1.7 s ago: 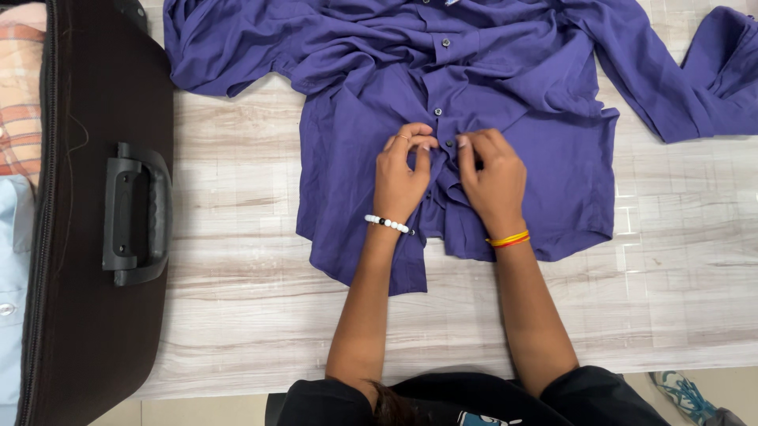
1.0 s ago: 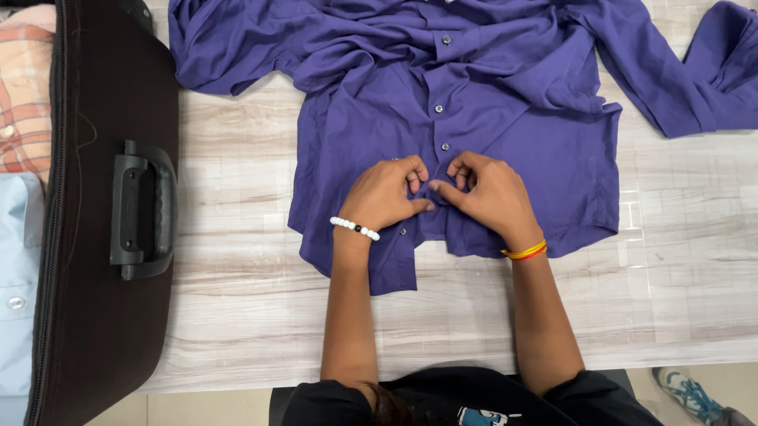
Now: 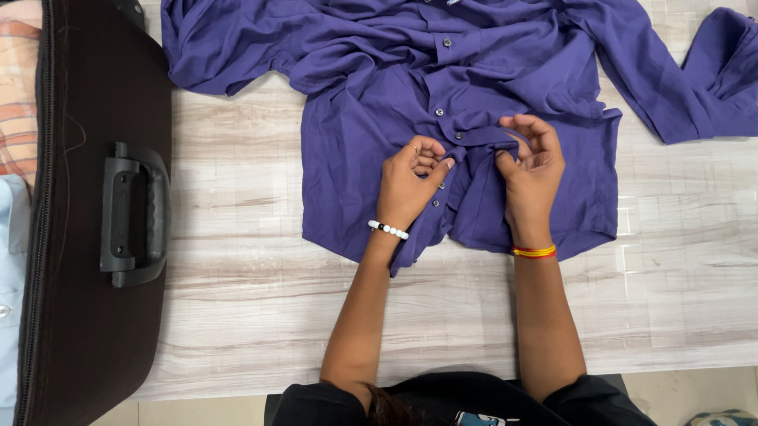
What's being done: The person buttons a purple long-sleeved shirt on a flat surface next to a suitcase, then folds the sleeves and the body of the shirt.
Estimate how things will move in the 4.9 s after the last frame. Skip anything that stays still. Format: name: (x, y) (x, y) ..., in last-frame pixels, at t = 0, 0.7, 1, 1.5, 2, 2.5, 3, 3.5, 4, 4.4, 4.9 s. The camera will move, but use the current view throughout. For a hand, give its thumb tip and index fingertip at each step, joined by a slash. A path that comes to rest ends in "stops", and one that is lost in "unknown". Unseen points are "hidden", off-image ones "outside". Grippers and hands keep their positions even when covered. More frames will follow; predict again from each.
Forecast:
left hand: (452, 161)/(443, 153) (453, 159)/(447, 149) (449, 158)/(446, 144) (450, 156)/(445, 143) (452, 155)/(445, 145) (449, 157)/(446, 148) (441, 155)/(440, 145) stops
right hand: (499, 153)/(516, 121) (482, 150)/(491, 139) (460, 166)/(462, 154) (464, 158)/(467, 148) (470, 154)/(465, 146) (476, 148)/(465, 145) (454, 159)/(452, 149) (446, 162)/(454, 146) (451, 162)/(451, 145) (451, 162)/(451, 153) (456, 162)/(455, 147)

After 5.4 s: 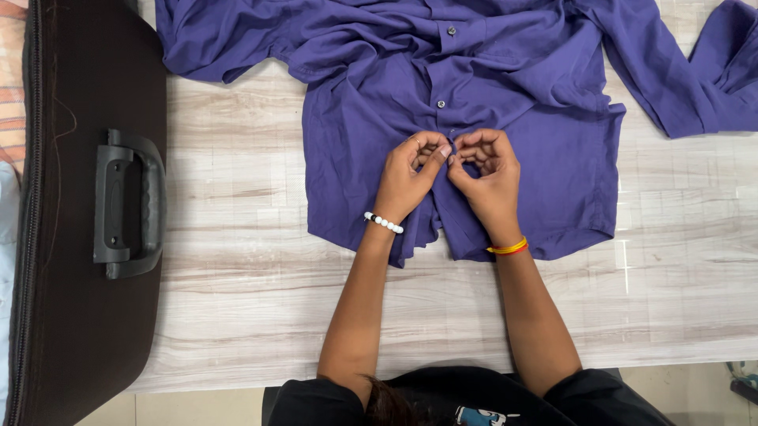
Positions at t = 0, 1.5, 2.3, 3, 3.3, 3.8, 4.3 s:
purple long-sleeved shirt: (452, 80) (451, 84) (467, 131) (460, 144) (474, 141) (477, 129) (474, 120)
left hand: (446, 148)/(449, 145) (437, 156)/(435, 132) (468, 232)/(481, 209) (433, 150)/(445, 116) (439, 138)/(433, 112) (441, 150)/(421, 100) (421, 143)/(403, 105)
right hand: (450, 158)/(462, 140) (473, 136)/(471, 130) (570, 122)/(568, 117) (650, 101)/(646, 92) (470, 181)/(469, 173) (459, 136)/(473, 110) (465, 134)/(474, 124)

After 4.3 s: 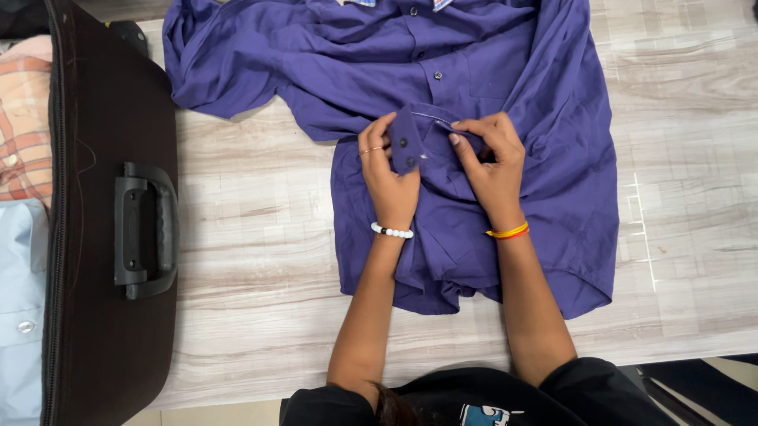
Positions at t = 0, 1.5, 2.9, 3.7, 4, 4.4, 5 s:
left hand: (413, 149)/(392, 115) (420, 164)/(440, 130) (425, 148)/(418, 142) (431, 148)/(435, 139) (439, 152)/(439, 136) (438, 145)/(436, 138) (436, 146)/(433, 138)
right hand: (453, 137)/(460, 127) (445, 165)/(445, 156) (447, 161)/(442, 151) (443, 153)/(449, 142) (451, 143)/(457, 136) (451, 137)/(453, 128) (452, 149)/(447, 133)

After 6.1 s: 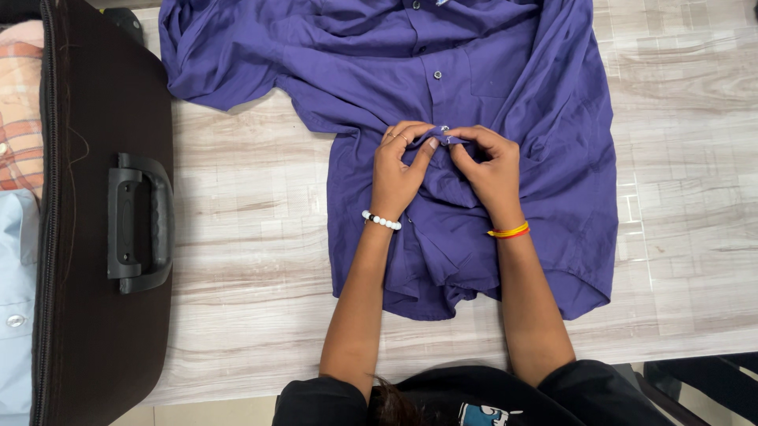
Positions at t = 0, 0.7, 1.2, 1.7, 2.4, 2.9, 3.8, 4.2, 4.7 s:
purple long-sleeved shirt: (455, 120) (453, 130) (446, 135) (447, 144) (448, 151) (458, 140) (457, 130) (456, 127) (452, 127)
left hand: (434, 141)/(433, 130) (300, 108)/(274, 87) (216, 61)/(199, 55) (407, 174)/(409, 164) (371, 133)/(371, 131) (508, 199)/(493, 202) (443, 129)/(432, 120) (440, 131)/(428, 121) (446, 134)/(441, 119)
right hand: (454, 144)/(451, 134) (436, 150)/(445, 136) (451, 132)/(449, 126) (458, 141)/(477, 93) (507, 130)/(464, 119) (535, 112)/(516, 105) (485, 118)/(491, 110) (456, 130)/(467, 111) (459, 129)/(460, 119)

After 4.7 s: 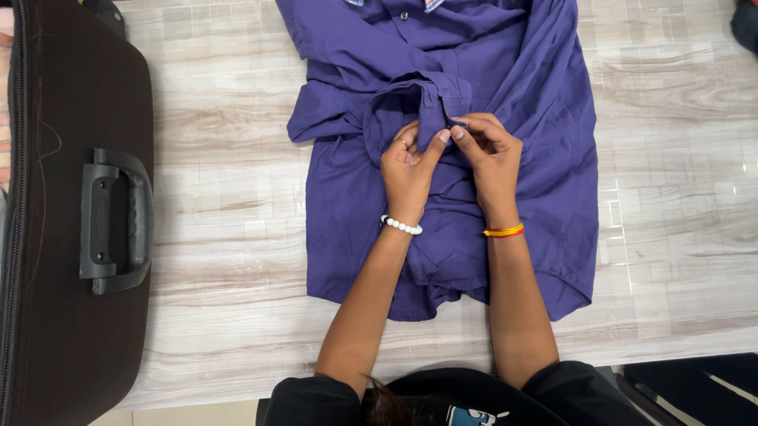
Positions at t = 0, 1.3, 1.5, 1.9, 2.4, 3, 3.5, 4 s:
left hand: (442, 135)/(436, 120) (446, 136)/(441, 129) (448, 137)/(443, 126) (445, 135)/(440, 123) (443, 136)/(440, 125) (434, 134)/(428, 121) (437, 139)/(434, 130) (430, 133)/(426, 131)
right hand: (455, 130)/(456, 120) (461, 128)/(460, 121) (470, 125)/(465, 119) (461, 133)/(460, 121) (461, 136)/(461, 125) (465, 130)/(456, 127) (445, 134)/(452, 125) (444, 132)/(445, 128)

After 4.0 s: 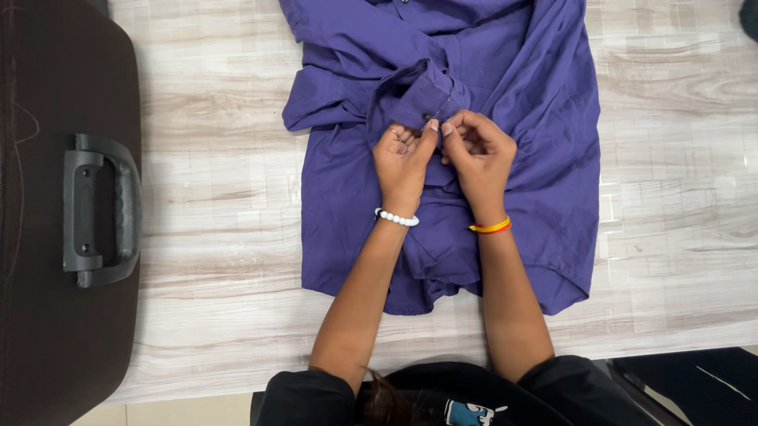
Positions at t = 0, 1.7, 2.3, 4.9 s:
purple long-sleeved shirt: (448, 118) (453, 176) (466, 153) (499, 214)
left hand: (432, 126)/(427, 124) (219, 86)/(132, 47) (321, 193)/(328, 182) unknown
right hand: (446, 125)/(448, 121) outside (605, 229)/(589, 223) outside

